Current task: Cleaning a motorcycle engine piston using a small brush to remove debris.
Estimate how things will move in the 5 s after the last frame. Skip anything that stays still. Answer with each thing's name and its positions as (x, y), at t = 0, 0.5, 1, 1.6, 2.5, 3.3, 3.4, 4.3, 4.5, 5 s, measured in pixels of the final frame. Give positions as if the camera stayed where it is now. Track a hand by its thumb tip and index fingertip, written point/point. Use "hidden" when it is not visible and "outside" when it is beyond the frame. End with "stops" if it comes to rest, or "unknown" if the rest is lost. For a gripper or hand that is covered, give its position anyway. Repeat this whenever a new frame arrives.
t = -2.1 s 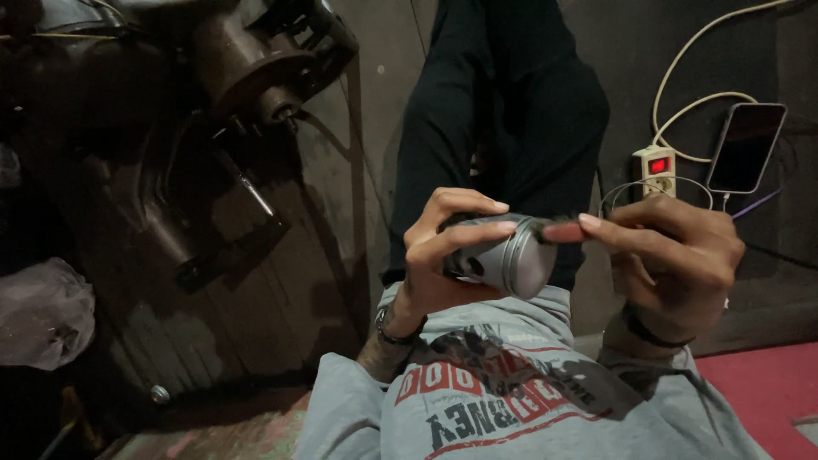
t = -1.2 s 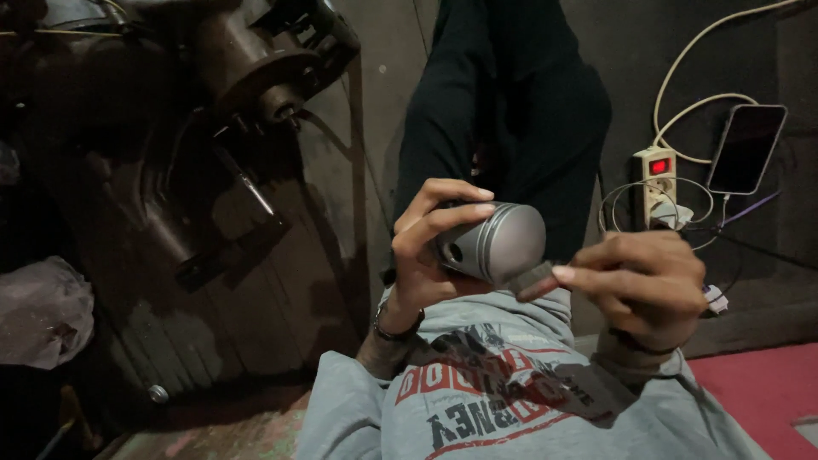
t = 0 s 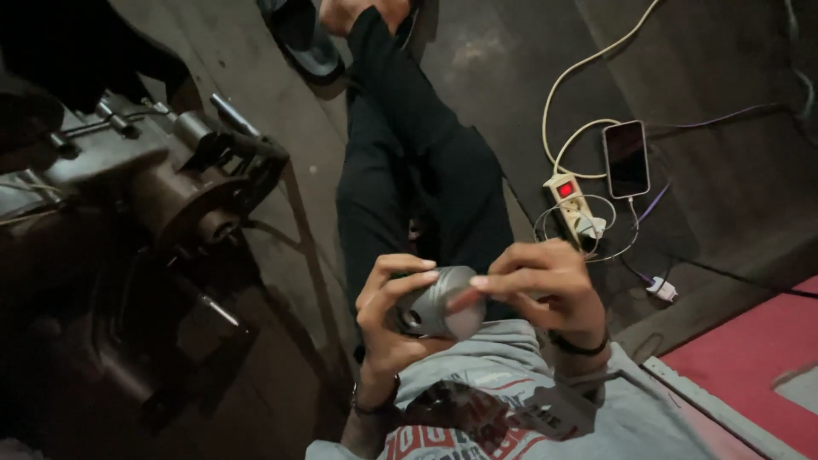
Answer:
gray metal engine piston: (442, 303) (424, 278) (460, 274) (439, 273) (438, 275) (435, 278) (434, 281) (402, 283) (424, 288) (393, 294)
small red-handled brush: (498, 284) (500, 295) (527, 260) (511, 273) (510, 285) (510, 276) (497, 306) (478, 316) (495, 301) (481, 274)
left hand: (468, 330)/(437, 276) (400, 303)/(395, 232) (476, 314)/(445, 246) (426, 313)/(429, 216) (399, 324)/(440, 229) (398, 338)/(445, 231) (407, 344)/(442, 230) (415, 358)/(383, 229) (432, 367)/(406, 231) (401, 364)/(396, 233)
right hand: (499, 287)/(477, 290) (480, 311)/(481, 259) (474, 299)/(478, 228) (506, 277)/(512, 259) (499, 294)/(499, 280) (503, 287)/(502, 272) (494, 302)/(487, 297) (477, 319)/(471, 312) (492, 307)/(494, 293) (480, 276)/(483, 269)

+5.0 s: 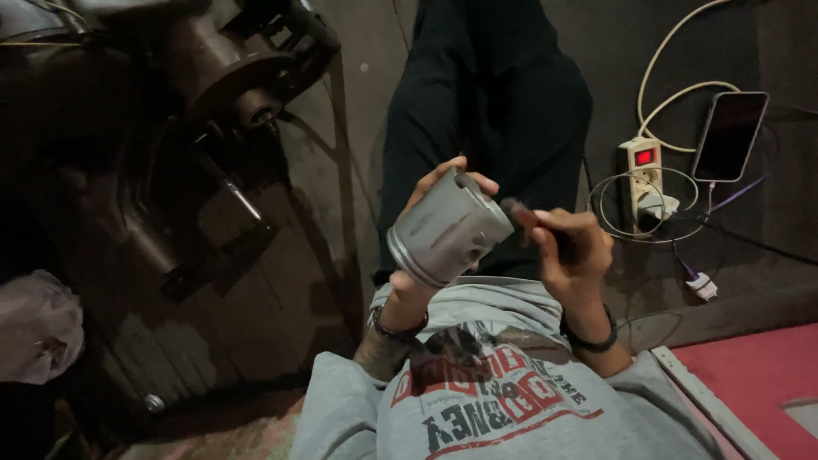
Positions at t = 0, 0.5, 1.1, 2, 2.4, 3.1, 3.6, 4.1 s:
gray metal engine piston: (449, 229) (462, 226) (486, 230) (488, 235) (491, 244) (500, 242) (500, 255) (491, 265)
small red-handled brush: (539, 227) (538, 250) (559, 260) (579, 227) (566, 263) (572, 259) (581, 236) (584, 255)
left hand: (443, 306)/(464, 158) (438, 303)/(458, 155) (527, 289)/(471, 170) (526, 292)/(469, 167) (534, 278)/(485, 188) (536, 248)/(498, 193) (528, 267)/(497, 203) (525, 306)/(489, 201)
right hand: (538, 229)/(543, 222) (529, 252)/(534, 242) (547, 263)/(552, 246) (558, 245)/(564, 229) (562, 269)/(551, 255) (577, 269)/(554, 257) (580, 255)/(563, 240) (583, 263)/(564, 257)

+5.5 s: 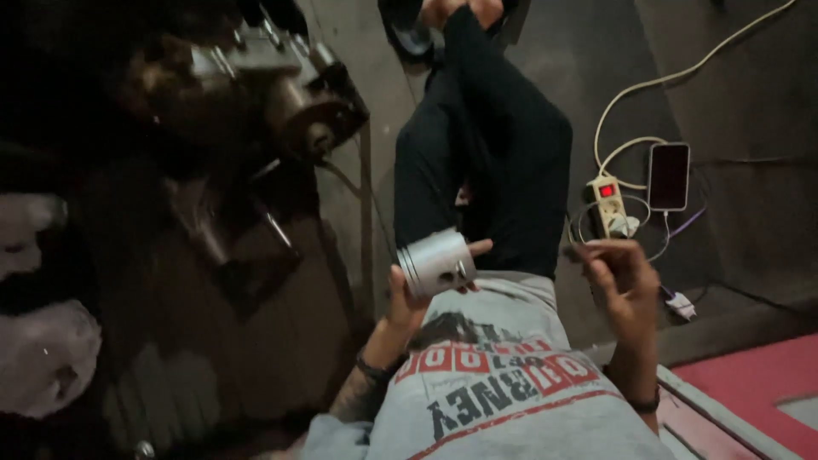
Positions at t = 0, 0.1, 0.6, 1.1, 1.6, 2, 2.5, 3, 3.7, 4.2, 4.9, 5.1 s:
gray metal engine piston: (436, 263) (442, 260) (480, 243) (482, 250) (530, 248) (537, 247) (520, 252) (515, 245) (487, 221) (468, 196) (483, 224) (485, 222)
small red-handled brush: (599, 257) (599, 255) (529, 285) (542, 283) (592, 260) (581, 287) (598, 243) (577, 245) (555, 245) (558, 230) (646, 209) (655, 207)
left hand: (385, 269)/(468, 235) (390, 269)/(462, 222) (514, 290)/(472, 188) (506, 272)/(475, 199) (535, 250)/(524, 193) (544, 248)/(537, 200) (534, 278)/(518, 208) (520, 249)/(521, 215) (500, 242)/(481, 180) (466, 248)/(475, 143) (440, 215)/(487, 185) (453, 207)/(489, 181)
right hand: (590, 262)/(587, 248) (599, 258)/(597, 243) (518, 293)/(531, 273) (537, 283)/(546, 271) (585, 275)/(584, 268) (579, 291)/(575, 293) (589, 256)/(578, 259) (566, 248)/(581, 236) (541, 254)/(552, 250) (550, 238)/(555, 231) (641, 212)/(655, 204) (650, 209)/(668, 202)

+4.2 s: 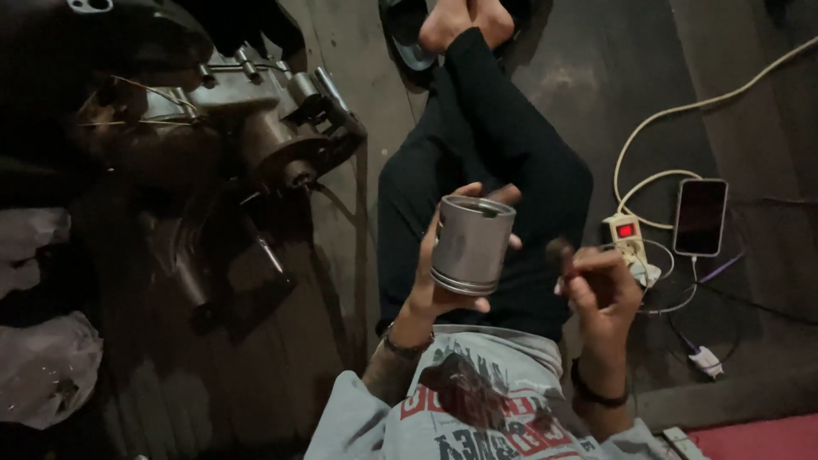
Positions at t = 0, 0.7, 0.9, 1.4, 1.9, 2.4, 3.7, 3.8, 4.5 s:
gray metal engine piston: (472, 245) (492, 267) (494, 265) (488, 272) (497, 277) (508, 293) (491, 299) stops
small red-handled brush: (575, 266) (681, 211) (691, 210) (553, 285) (554, 298) (540, 321) (573, 284) (546, 307) (553, 290)
left hand: (472, 303)/(478, 186) (445, 265)/(495, 221) (458, 254)/(498, 217) (466, 298)/(488, 235) (481, 284)/(503, 234) (495, 301)/(516, 252) (478, 297)/(506, 259) (483, 300)/(509, 259) (472, 297)/(503, 252)
right hand: (566, 275)/(573, 265) (675, 215)/(691, 205) (684, 213)/(706, 204) (567, 288)/(543, 277) (536, 307)/(542, 305) (532, 326)/(551, 309) (544, 304)/(564, 288) (531, 319)/(554, 300) (558, 294)/(550, 291)

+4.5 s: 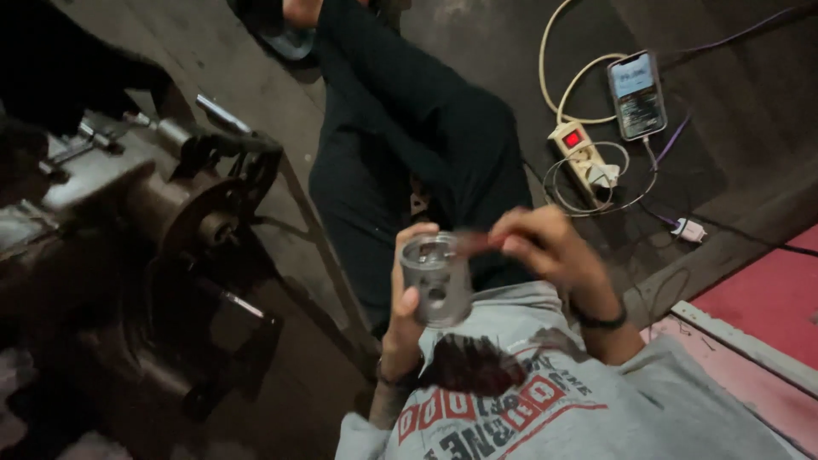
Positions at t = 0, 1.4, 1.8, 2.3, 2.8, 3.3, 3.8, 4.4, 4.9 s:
gray metal engine piston: (436, 279) (435, 278) (439, 276) (440, 279) (452, 291) (445, 280) (441, 293) stops
small red-handled brush: (501, 239) (517, 230) (504, 267) (527, 243) (525, 264) (502, 285) (513, 268) (509, 270) (530, 240)
left hand: (407, 297)/(434, 225) (419, 318)/(424, 209) (425, 316)/(427, 209) (421, 318)/(435, 212) (405, 334)/(449, 227) (405, 322)/(442, 221) (420, 327)/(446, 230) (409, 331)/(447, 242) (411, 326)/(449, 237)
right hand: (507, 242)/(499, 241) (502, 260)/(503, 239) (497, 285)/(501, 255) (511, 270)/(523, 239) (512, 293)/(519, 257) (497, 302)/(505, 267) (508, 282)/(520, 254) (506, 290)/(513, 257) (514, 272)/(518, 241)

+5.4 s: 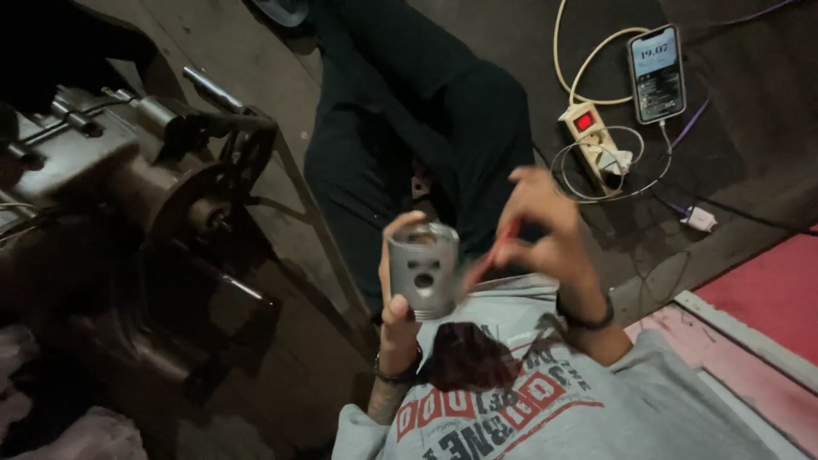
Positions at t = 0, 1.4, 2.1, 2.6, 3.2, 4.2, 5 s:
gray metal engine piston: (423, 271) (414, 271) (425, 265) (420, 265) (367, 255) (419, 227) (408, 206)
small red-handled brush: (504, 239) (491, 256) (488, 268) (485, 266) (523, 209) (522, 267) (554, 224)
left hand: (394, 315)/(422, 215) (400, 305)/(407, 209) (409, 303)/(421, 209) (403, 296)/(422, 210) (394, 243)/(341, 219) (439, 243)/(442, 222) (425, 203)/(401, 178)
right hand: (489, 272)/(498, 243) (483, 259)/(482, 271) (490, 269)/(483, 278) (486, 272)/(480, 278) (520, 240)/(538, 211) (518, 295)/(484, 267) (597, 221)/(535, 226)

